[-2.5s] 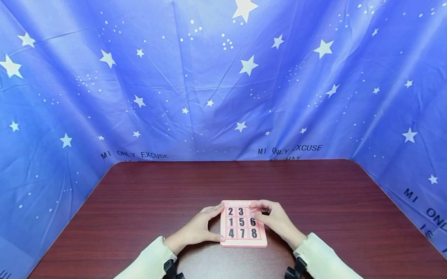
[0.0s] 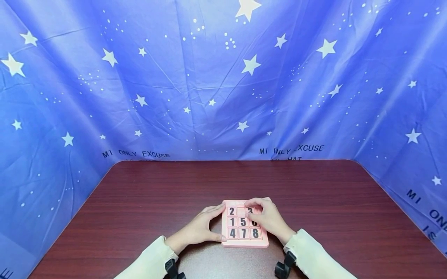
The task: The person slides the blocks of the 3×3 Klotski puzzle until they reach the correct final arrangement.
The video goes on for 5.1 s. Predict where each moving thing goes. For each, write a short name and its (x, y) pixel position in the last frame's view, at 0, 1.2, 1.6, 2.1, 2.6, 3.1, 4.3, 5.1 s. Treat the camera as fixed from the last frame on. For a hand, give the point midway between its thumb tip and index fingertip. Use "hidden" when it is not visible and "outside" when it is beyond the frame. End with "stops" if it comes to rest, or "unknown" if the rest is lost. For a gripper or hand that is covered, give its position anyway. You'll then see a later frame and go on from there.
pink number 2 tile: (232, 212) (232, 212) (232, 212) (232, 211) (232, 211) (235, 211) (242, 211) (242, 212)
right hand: (249, 212) (239, 209) (234, 209) (231, 210) (230, 211) (234, 211) (240, 214) (238, 222)

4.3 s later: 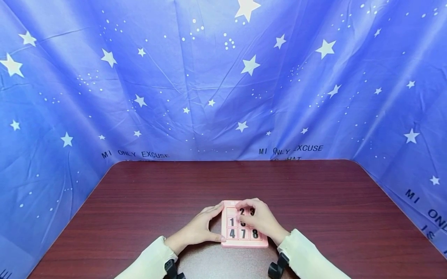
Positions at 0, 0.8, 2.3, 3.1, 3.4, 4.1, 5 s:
pink number 1 tile: (232, 222) (232, 222) (231, 212) stops
right hand: (240, 215) (238, 222) (239, 212) (239, 209) (237, 216) (240, 231) (240, 235)

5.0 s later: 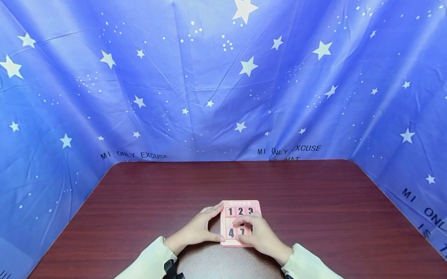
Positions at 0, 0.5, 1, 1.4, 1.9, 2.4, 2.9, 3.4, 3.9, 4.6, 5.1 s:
pink number 4 tile: (231, 232) (231, 228) (231, 224) stops
pink number 7 tile: (242, 232) (242, 232) (242, 232) (242, 232) (242, 232) (242, 232) (242, 232) (242, 232) (242, 232) (237, 234) (233, 233)
right hand: (239, 235) (237, 229) (236, 224) (237, 224) (236, 223) (237, 223) (242, 224) (252, 234) (252, 235) (245, 236) (242, 235)

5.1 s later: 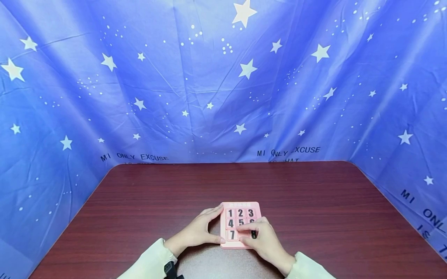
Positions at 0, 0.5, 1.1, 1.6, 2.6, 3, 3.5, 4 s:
right hand: (241, 237) (241, 237) (241, 236) (252, 234) (263, 236) (263, 236) stops

